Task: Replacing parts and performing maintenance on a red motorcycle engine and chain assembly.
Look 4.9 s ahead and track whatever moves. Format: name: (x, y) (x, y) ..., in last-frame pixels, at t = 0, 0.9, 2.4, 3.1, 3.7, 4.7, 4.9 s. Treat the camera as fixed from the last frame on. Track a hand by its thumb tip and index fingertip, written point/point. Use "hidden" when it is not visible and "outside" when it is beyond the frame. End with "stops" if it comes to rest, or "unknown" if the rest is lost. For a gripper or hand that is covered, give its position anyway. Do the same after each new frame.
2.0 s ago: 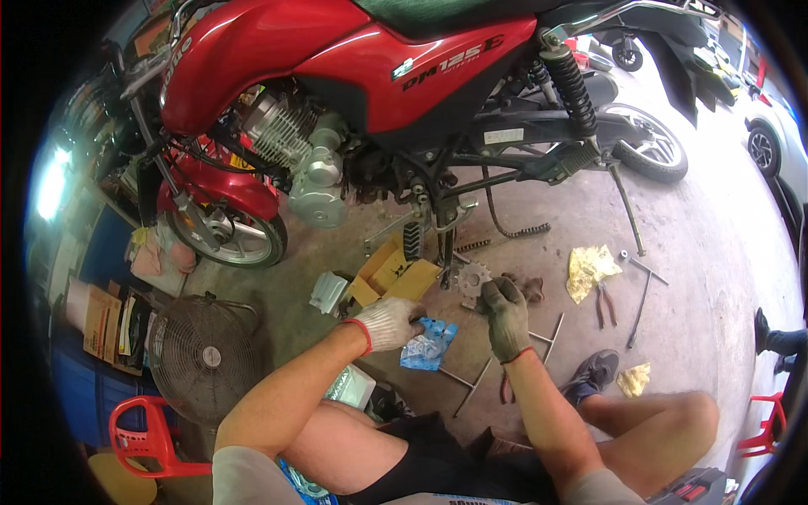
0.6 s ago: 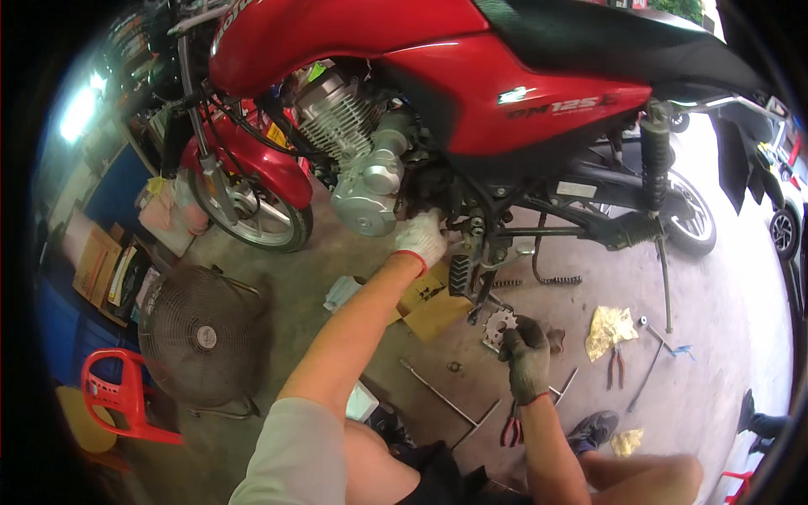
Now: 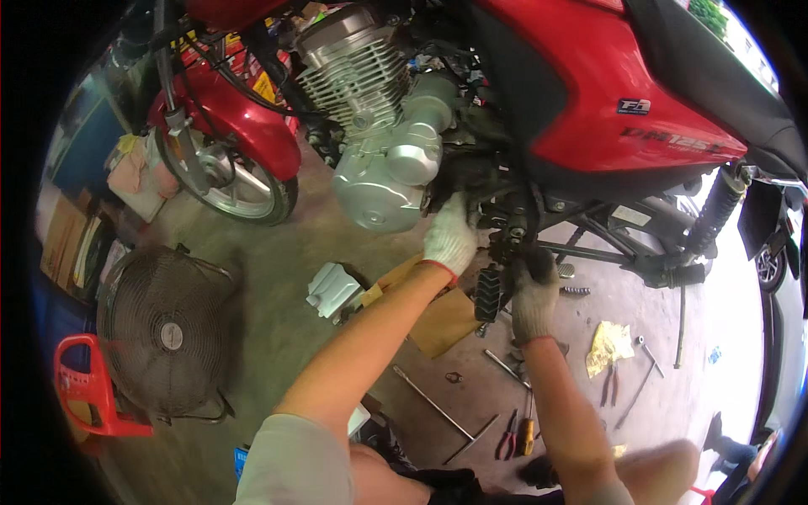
small steel sprocket: (511, 300) (478, 213) (469, 200) (464, 198) stops
left hand: (474, 216)/(466, 204) (462, 203)/(455, 189) (459, 230)/(447, 197) (454, 226)/(441, 187) (458, 227)/(441, 186) (456, 230)/(439, 187) (452, 231)/(442, 187)
right hand: (518, 261)/(522, 247) (494, 219)/(495, 200) (479, 219)/(489, 194) (473, 221)/(481, 190) (477, 224)/(484, 191) (471, 218)/(480, 184) (470, 219)/(481, 182)

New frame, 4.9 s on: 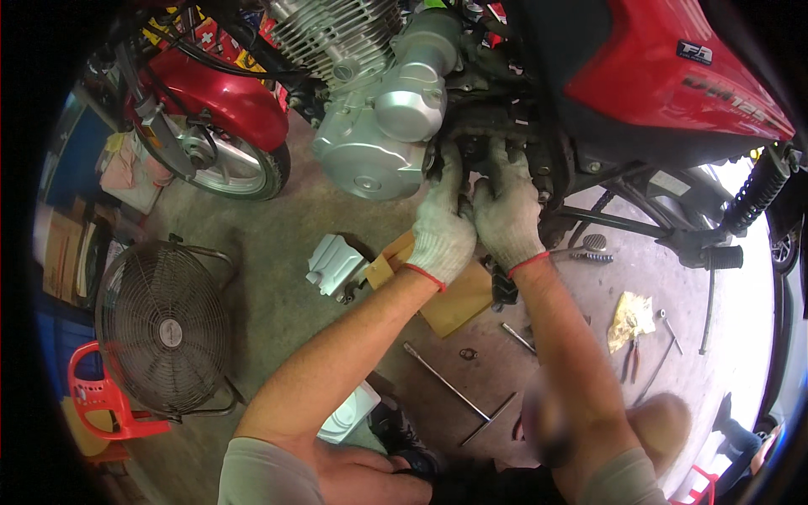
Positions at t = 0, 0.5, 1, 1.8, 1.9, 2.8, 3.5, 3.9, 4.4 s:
right hand: (484, 181)/(497, 137) (487, 178)/(495, 142) (489, 156)/(498, 144) stops

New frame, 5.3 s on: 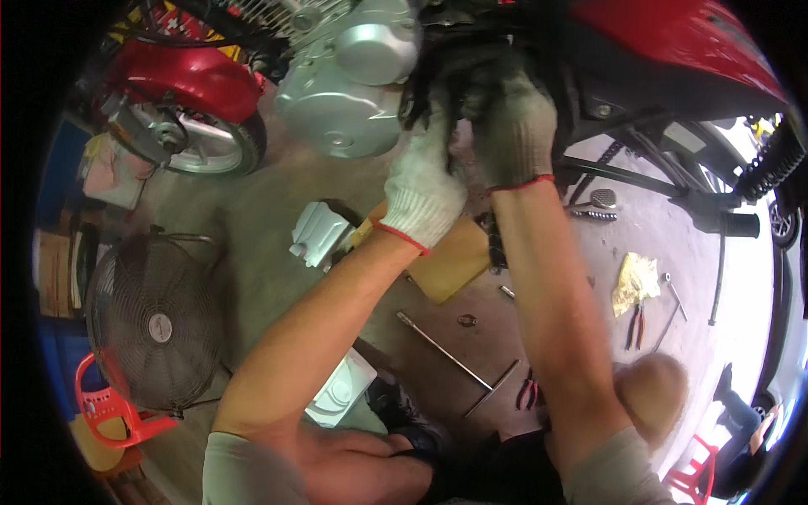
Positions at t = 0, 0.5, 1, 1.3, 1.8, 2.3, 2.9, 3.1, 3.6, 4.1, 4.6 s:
small steel sprocket: (454, 86) (456, 96) (442, 105) (434, 101) (428, 101) (428, 109) (433, 112) (436, 109) (447, 113) (437, 130) (455, 130)
motorcycle drive chain: (465, 61) (477, 74) (475, 126) (499, 129) (476, 117) (461, 117) (470, 127) (478, 124) (470, 128) (463, 130) (473, 125)
left hand: (448, 158)/(435, 94) (443, 162)/(430, 111) (433, 156)/(423, 119) (431, 157)/(419, 130) (441, 146)/(424, 124) (450, 117)/(430, 103) (471, 136)/(465, 115) (471, 129)/(466, 115) (454, 121)/(449, 112) (441, 140)/(433, 132) (446, 140)/(439, 125)
right hand: (508, 56)/(488, 64) (566, 149)/(550, 130) (581, 177)/(577, 176) (629, 152)/(616, 143) (609, 143)/(599, 134) (598, 148)/(586, 139) (611, 152)/(605, 144) (609, 147)/(605, 141) (589, 149)/(583, 141) (591, 219)/(579, 215) (490, 178)/(483, 149)

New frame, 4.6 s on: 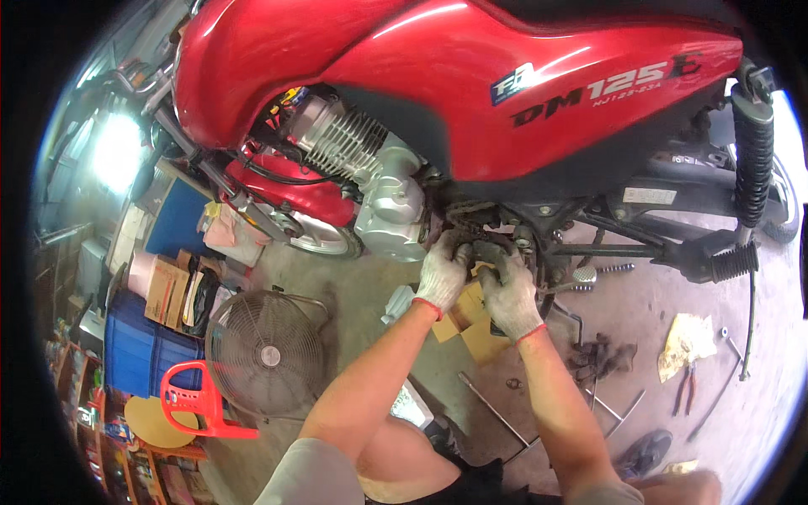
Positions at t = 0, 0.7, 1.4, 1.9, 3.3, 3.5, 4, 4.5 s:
small steel sprocket: (467, 240) (465, 232) (461, 225) (456, 220) stops
motorcycle drive chain: (480, 234) (468, 209) (463, 209) (458, 206) (452, 205) stops
left hand: (465, 246)/(463, 235) (465, 251)/(454, 228) (464, 257)/(456, 227) (458, 246)/(449, 217) (463, 239)/(451, 209) (465, 242)/(454, 211) (463, 243)/(451, 211) (463, 240)/(457, 220)
right hand: (489, 272)/(484, 252) (481, 248)/(487, 230) (479, 248)/(482, 221) (475, 241)/(475, 216) stops

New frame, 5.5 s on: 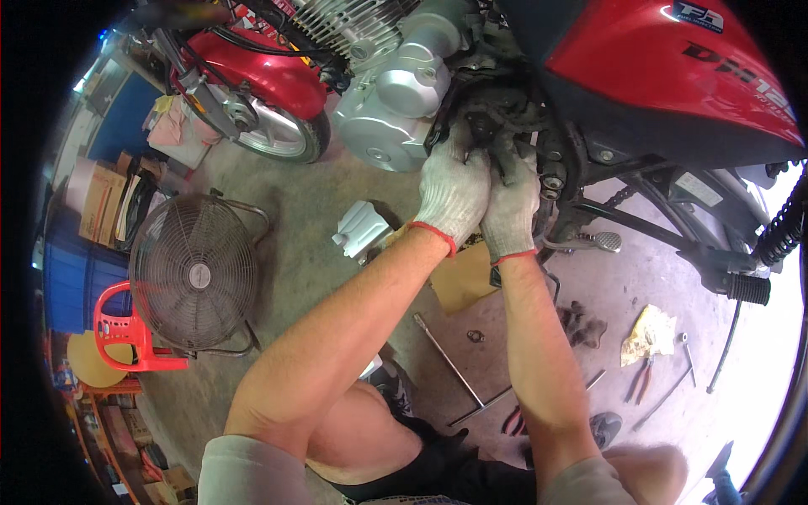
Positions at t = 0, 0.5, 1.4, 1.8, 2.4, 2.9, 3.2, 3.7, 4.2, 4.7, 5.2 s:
small metal retaining ring plate: (475, 336) (475, 336) (475, 336) (475, 336) (475, 336) (475, 336) (488, 324) (437, 327) (489, 209) (478, 153) (483, 130)
left hand: (478, 153)/(466, 125) (477, 152)/(466, 123) (479, 154)/(462, 124) (478, 152)/(462, 120) (468, 173)/(471, 153) (448, 201)/(457, 181) (437, 206)/(445, 188) (448, 206)/(454, 200) (472, 177)/(471, 173) (470, 156)/(472, 141) (473, 150)/(470, 125)
right hand: (489, 164)/(496, 137) (487, 164)/(497, 133) (492, 169)/(508, 133) (494, 166)/(501, 139) (524, 233)/(510, 213) (483, 333)/(488, 324) (484, 334)/(489, 324) (457, 318)/(459, 305) (498, 199)/(499, 189) (496, 153)/(500, 145) (489, 130)/(499, 126)

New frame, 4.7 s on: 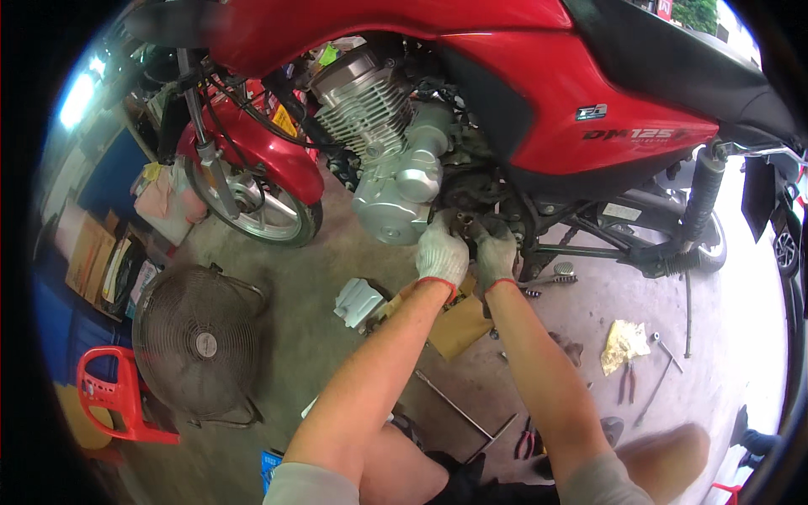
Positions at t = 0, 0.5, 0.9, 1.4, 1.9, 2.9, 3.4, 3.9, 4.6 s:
small metal retaining ring plate: (465, 223) (465, 206) stops
right hand: (473, 223)/(474, 217) (464, 207)/(470, 203) stops

